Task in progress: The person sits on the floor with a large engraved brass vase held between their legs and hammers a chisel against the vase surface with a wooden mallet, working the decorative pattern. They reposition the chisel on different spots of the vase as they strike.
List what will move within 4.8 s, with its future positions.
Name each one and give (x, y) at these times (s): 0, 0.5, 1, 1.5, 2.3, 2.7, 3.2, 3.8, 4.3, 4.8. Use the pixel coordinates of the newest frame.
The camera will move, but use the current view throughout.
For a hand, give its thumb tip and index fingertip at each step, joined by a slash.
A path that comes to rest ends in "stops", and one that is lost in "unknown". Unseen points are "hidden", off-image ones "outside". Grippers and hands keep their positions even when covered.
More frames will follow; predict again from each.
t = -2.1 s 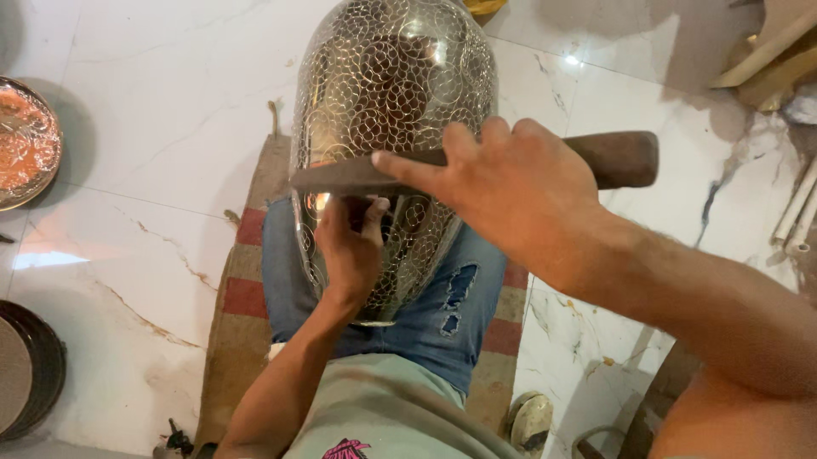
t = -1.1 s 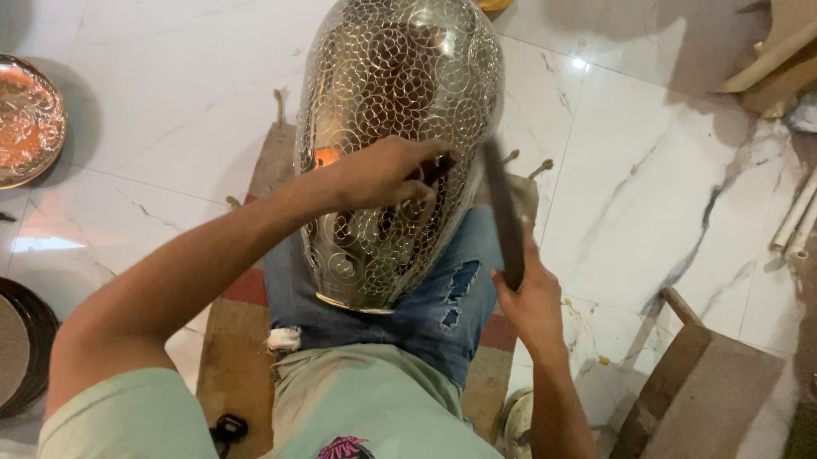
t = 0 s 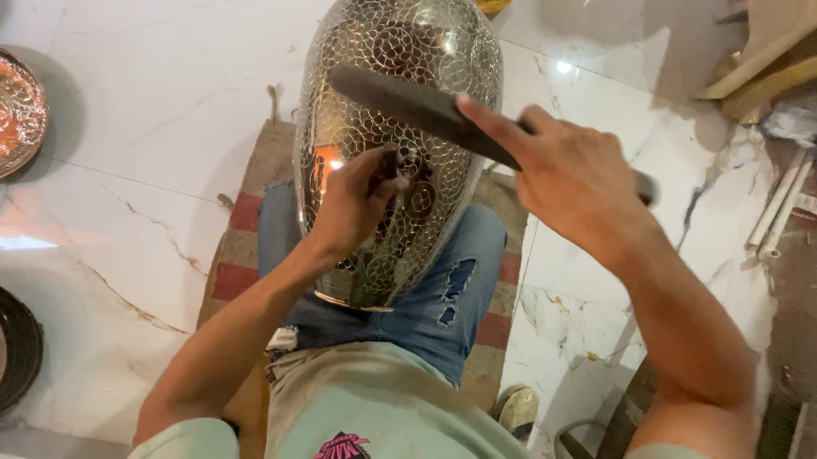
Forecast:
dark wooden mallet stick: (488, 133) (467, 161) (496, 146) (476, 139) (479, 163) (506, 201) (514, 164) (375, 134) (412, 140) (472, 124)
small metal chisel: (387, 164) (370, 193) (351, 193) (378, 166) (352, 161) (437, 162) (423, 157) (364, 187) (356, 193) (379, 167)
left hand: (402, 181)/(396, 153) (391, 194)/(377, 184) (378, 185)/(356, 177) (395, 171)/(387, 152) (388, 169)/(379, 151) (434, 188)/(455, 161) (425, 179)/(435, 156) (389, 182)/(375, 171) (381, 181)/(358, 175) (398, 175)/(384, 158)
right hand: (525, 168)/(472, 105) (467, 181)/(379, 132) (491, 159)/(413, 114) (494, 159)/(435, 88) (511, 192)/(464, 127) (504, 253)/(530, 197) (522, 205)/(527, 141) (471, 156)/(372, 121) (469, 157)/(376, 118) (499, 145)/(415, 88)

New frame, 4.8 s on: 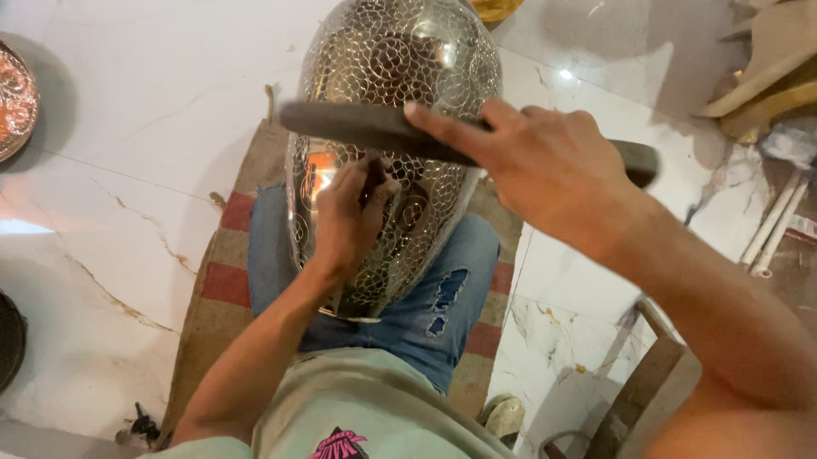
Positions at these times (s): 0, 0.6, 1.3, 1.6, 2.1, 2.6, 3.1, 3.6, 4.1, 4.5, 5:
dark wooden mallet stick: (466, 140) (485, 103) (553, 261) (543, 212) (473, 98) (475, 137) (460, 132) (510, 172) (488, 230) (499, 232) (507, 154)
small metal chisel: (373, 175) (401, 175) (448, 196) (446, 181) (384, 161) (356, 187) (371, 171) (418, 164) (448, 184) (451, 195) (415, 154)
left hand: (391, 184)/(378, 166) (409, 192)/(409, 173) (428, 205)/(461, 199) (433, 201)/(462, 184) (393, 178)/(392, 149) (383, 182)/(365, 174) (390, 176)/(379, 161) (421, 187)/(430, 158) (436, 200)/(463, 184) (433, 203)/(463, 195) (416, 176)/(428, 147)
right hand: (492, 162)/(409, 102) (497, 183)/(486, 114) (491, 276)/(554, 254) (499, 248)/(551, 213) (515, 174)/(477, 96) (507, 156)/(431, 103) (499, 160)/(412, 100) (517, 198)/(516, 131) (485, 269)/(523, 226) (481, 262)/(530, 235) (521, 190)/(541, 112)

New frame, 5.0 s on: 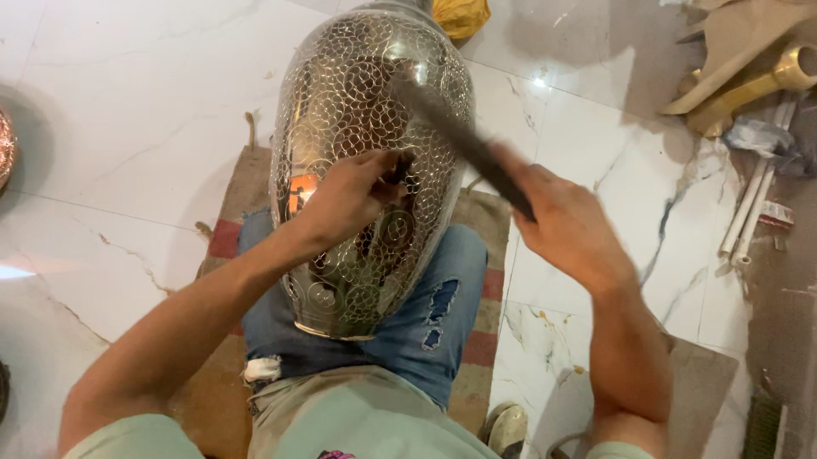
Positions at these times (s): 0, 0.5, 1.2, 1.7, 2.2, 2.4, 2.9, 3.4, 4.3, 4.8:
dark wooden mallet stick: (485, 163) (471, 157) (476, 157) (476, 213) (481, 159) (487, 150) (425, 195) (333, 133) (485, 217) (524, 284)
small metal chisel: (397, 170) (350, 196) (378, 177) (365, 156) (380, 167) (360, 173) (340, 225) (338, 201) (421, 162) (437, 220)
left hand: (400, 191)/(409, 162) (373, 191)/(353, 173) (392, 191)/(387, 173) (385, 176)/(375, 137) (385, 186)/(387, 149) (379, 186)/(366, 165) (361, 204)/(343, 193) (363, 193)/(346, 188) (420, 185)/(436, 152) (417, 227)/(440, 224)
right hand: (502, 197)/(513, 121) (503, 184)/(442, 123) (505, 186)/(464, 122) (489, 252)/(505, 190) (484, 177)/(475, 89) (493, 169)/(409, 110) (424, 196)/(313, 168) (443, 157)/(351, 122) (484, 265)/(511, 205) (454, 287)/(492, 274)

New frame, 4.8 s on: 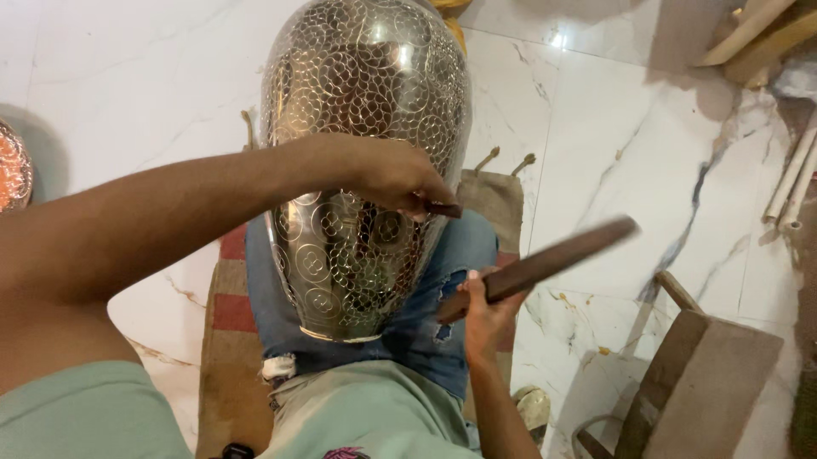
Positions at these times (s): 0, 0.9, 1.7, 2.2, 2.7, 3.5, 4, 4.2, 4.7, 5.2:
dark wooden mallet stick: (539, 268) (499, 157) (415, 106) (507, 187) (480, 235) hidden hidden hidden hidden (541, 248)
small metal chisel: (440, 209) (344, 172) (367, 165) (420, 184) (307, 66) (256, 273) (262, 261) (254, 257) (226, 98) (431, 146)
left hand: (420, 217)/(444, 213) (378, 177)/(363, 152) (380, 181)/(377, 156) (416, 198)/(434, 180) (341, 82)/(336, 50) (256, 248)/(263, 242) (261, 232)/(269, 239) (251, 225)/(275, 229) (252, 108)/(239, 82) (432, 170)/(447, 139)
right hand: (466, 274)/(505, 259) (520, 196)/(500, 124) (475, 151)/(431, 69) (492, 230)/(533, 178) (463, 279)/(499, 236) (496, 302)/(522, 294) (534, 319)/(514, 299) (511, 314)/(527, 292) (473, 325)/(502, 318) (495, 268)/(544, 242)

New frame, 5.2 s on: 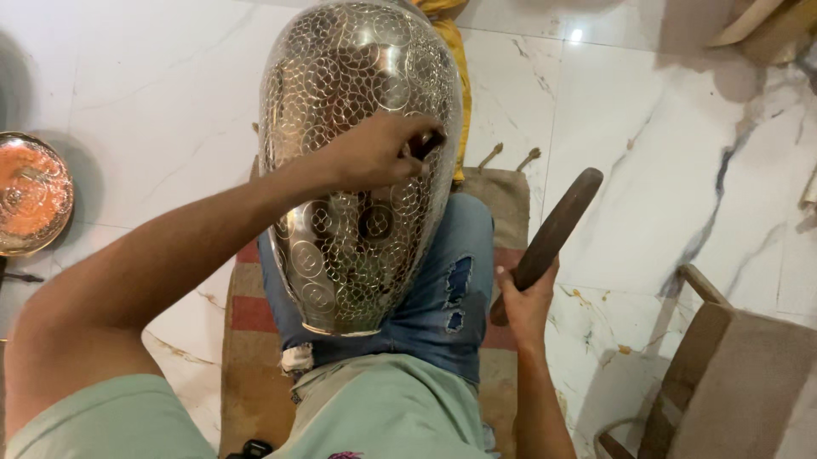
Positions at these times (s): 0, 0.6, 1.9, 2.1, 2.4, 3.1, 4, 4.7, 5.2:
dark wooden mallet stick: (549, 242) (541, 229) (470, 125) (489, 159) (526, 147) (507, 244) (389, 88) (488, 147) (474, 228)
small metal chisel: (426, 143) (435, 182) (397, 154) (407, 154) (421, 156) (436, 198) (349, 176) (402, 157) (438, 202)
left hand: (428, 166)/(442, 136) (418, 195)/(446, 185) (402, 173)/(404, 135) (410, 177)/(411, 151) (419, 182)/(430, 156) (422, 207)/(430, 210) (373, 183)/(361, 165) (406, 181)/(409, 152) (422, 213)/(431, 211)
right hand: (502, 264)/(553, 237) (477, 253)/(520, 221) (489, 168)/(489, 96) (495, 193)/(495, 127) (486, 202)/(512, 142) (453, 265)/(474, 258) (439, 141)/(417, 36) (500, 188)/(502, 126) (461, 268)/(484, 253)

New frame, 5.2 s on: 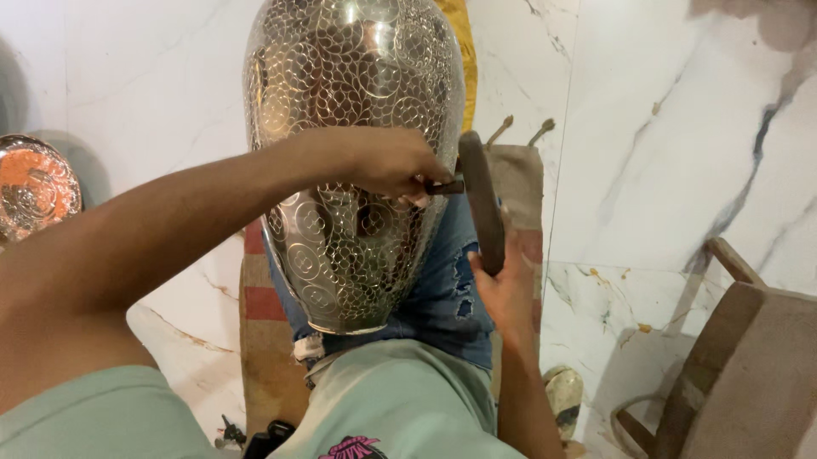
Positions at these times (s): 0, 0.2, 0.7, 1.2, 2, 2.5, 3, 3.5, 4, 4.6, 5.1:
dark wooden mallet stick: (484, 210) (487, 205) (478, 139) (386, 169) (488, 133) (549, 166) (540, 176) (488, 152) (476, 150) (488, 142) (523, 213)
small metal chisel: (443, 187) (440, 182) (387, 151) (344, 202) (391, 147) (433, 172) (429, 169) (364, 174) (383, 156) (405, 159) (439, 186)
left hand: (427, 199)/(437, 196) (427, 192)/(441, 185) (398, 177)/(396, 152) (369, 188)/(354, 174) (402, 172)/(397, 142) (424, 189)/(441, 169) (418, 192)/(434, 170) (380, 180)/(369, 155) (394, 172)/(382, 139) (408, 180)/(408, 158) (425, 202)/(445, 189)
right hand: (471, 252)/(495, 236) (472, 245)/(494, 230) (500, 164)/(505, 83) (474, 184)/(391, 144) (497, 160)/(519, 77) (496, 216)/(541, 164) (499, 223)/(533, 167) (492, 174)/(432, 107) (494, 185)/(477, 118) (508, 189)/(511, 119) (483, 254)/(534, 221)

